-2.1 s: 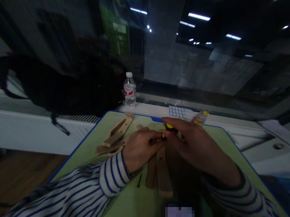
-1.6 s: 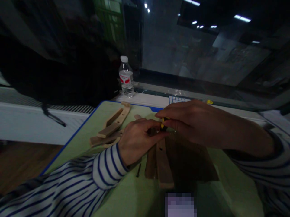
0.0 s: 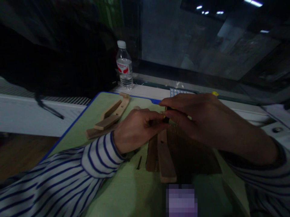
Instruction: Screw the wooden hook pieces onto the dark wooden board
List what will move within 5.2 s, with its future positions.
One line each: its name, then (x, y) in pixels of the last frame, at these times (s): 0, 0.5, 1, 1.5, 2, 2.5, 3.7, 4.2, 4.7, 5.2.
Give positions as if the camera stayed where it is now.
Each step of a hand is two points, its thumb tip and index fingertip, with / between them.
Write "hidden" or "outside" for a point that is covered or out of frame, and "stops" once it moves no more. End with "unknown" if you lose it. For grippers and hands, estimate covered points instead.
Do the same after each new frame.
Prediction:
yellow and black screwdriver: (167, 116) (167, 116) (161, 120) (170, 108) (169, 113) stops
left hand: (167, 125)/(169, 123) (166, 126)/(169, 124) (165, 125)/(163, 124) (165, 123)/(162, 124) (168, 124)/(162, 123) (166, 123)/(162, 127) (164, 125)/(162, 123) (166, 124)/(168, 125) (164, 125)/(166, 128) (165, 125)/(171, 127)
right hand: (172, 116)/(160, 116) (171, 115)/(162, 113) (168, 116)/(157, 112) (167, 115)/(158, 93) (171, 111)/(159, 103) (170, 113)/(160, 107) (173, 115)/(158, 107) (175, 115)/(161, 109) (174, 115)/(163, 107) (172, 115)/(165, 102)

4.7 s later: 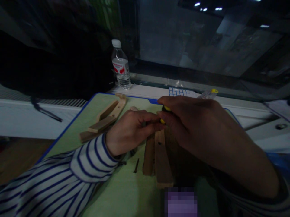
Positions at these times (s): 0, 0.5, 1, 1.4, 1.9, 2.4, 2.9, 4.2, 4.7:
yellow and black screwdriver: (165, 112) (166, 112) (167, 112) (167, 112) (167, 111) (193, 117) (174, 123) (162, 126) (165, 123)
left hand: (162, 126)/(164, 129) (162, 126)/(169, 128) (162, 126)/(168, 128) (163, 126)/(166, 130) (162, 125)/(168, 127) (158, 141)/(161, 128) (170, 202)/(167, 174) (153, 141)/(152, 135) (169, 140)/(162, 137)
right hand: (170, 115)/(159, 107) (169, 116)/(161, 102) (169, 117)/(162, 105) (169, 116)/(163, 106) (166, 115)/(163, 107) (196, 117)/(185, 102) (176, 124)/(171, 121) (160, 129)/(152, 121) (164, 126)/(154, 115)

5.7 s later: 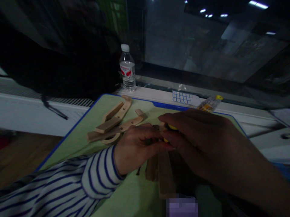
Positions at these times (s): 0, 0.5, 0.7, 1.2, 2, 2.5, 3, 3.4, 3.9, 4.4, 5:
yellow and black screwdriver: (169, 131) (170, 129) (170, 129) (169, 130) (167, 133) (168, 133) (170, 131) (172, 131) (168, 137) (169, 136) (170, 135)
left hand: (171, 145)/(170, 144) (169, 146)/(172, 145) (168, 145)/(170, 145) (169, 145)/(160, 147) (169, 146)/(163, 146) (167, 146)/(165, 144) (167, 146)/(167, 147) (169, 148)/(166, 138) (168, 147)/(165, 142) (168, 147)/(167, 146) (167, 146)/(168, 153)
right hand: (171, 135)/(159, 126) (170, 140)/(162, 131) (168, 139)/(161, 128) (167, 132)/(160, 122) (177, 137)/(160, 126) (177, 137)/(160, 125) (177, 135)/(162, 125) (173, 135)/(163, 122) (181, 140)/(160, 127) (182, 141)/(164, 137) (178, 141)/(169, 142)

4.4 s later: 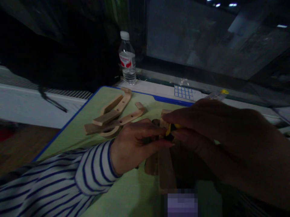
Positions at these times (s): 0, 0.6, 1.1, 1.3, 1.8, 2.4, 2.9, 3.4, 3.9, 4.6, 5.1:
left hand: (169, 141)/(168, 140) (167, 140)/(168, 147) (166, 141)/(171, 144) (166, 141)/(169, 146) (167, 140)/(168, 135) (167, 141)/(166, 138) (168, 141)/(168, 141) (167, 141)/(168, 143) (167, 142)/(167, 138) (181, 216)/(175, 176) (171, 211)/(180, 174)
right hand: (186, 135)/(165, 130) (181, 135)/(170, 136) (179, 134)/(168, 130) (178, 136)/(168, 130) (175, 137)/(162, 116) (177, 137)/(161, 126) (177, 135)/(164, 124) (174, 134)/(163, 118) (170, 136)/(160, 122) (181, 135)/(158, 118) unknown

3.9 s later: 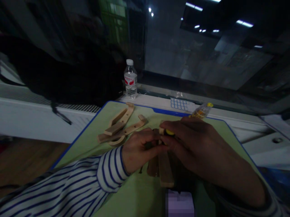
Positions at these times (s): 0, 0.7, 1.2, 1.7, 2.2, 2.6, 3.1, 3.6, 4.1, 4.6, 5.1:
left hand: (165, 147)/(165, 144) (177, 202)/(172, 172) (170, 199)/(176, 170) (171, 183)/(180, 165) (166, 160)/(158, 152) (168, 144)/(164, 145) (167, 144)/(163, 146) (168, 146)/(167, 145) (168, 148)/(166, 144) (168, 146)/(164, 147) (167, 146)/(168, 143)
right hand: (167, 139)/(160, 130) (174, 139)/(158, 127) unknown

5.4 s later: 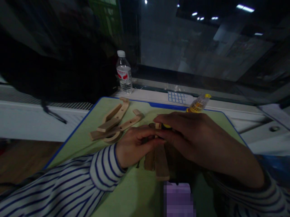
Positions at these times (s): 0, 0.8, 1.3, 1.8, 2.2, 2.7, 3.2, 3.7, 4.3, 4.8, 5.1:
yellow and black screwdriver: (165, 127) (164, 129) (162, 132) (163, 129) (163, 129) (163, 128) (164, 127) (196, 114) (232, 170) (221, 166) (221, 167)
left hand: (161, 140)/(162, 139) (161, 142)/(163, 138) (160, 156)/(162, 139) (160, 157)/(163, 138) (160, 157)/(163, 138) (160, 158)/(162, 142) (160, 158)/(162, 142) (159, 153)/(162, 134) (147, 172)/(151, 151) (150, 167)/(152, 154) (153, 170)/(153, 156)
right hand: (162, 133)/(155, 126) (165, 138)/(149, 121) (165, 139)/(148, 131) (163, 138)/(151, 125) (161, 136)/(154, 128) (160, 137)/(154, 126) (161, 135)/(154, 126) (203, 121)/(198, 104) (238, 182)/(235, 171) (229, 183)/(224, 174) (226, 181)/(223, 170)

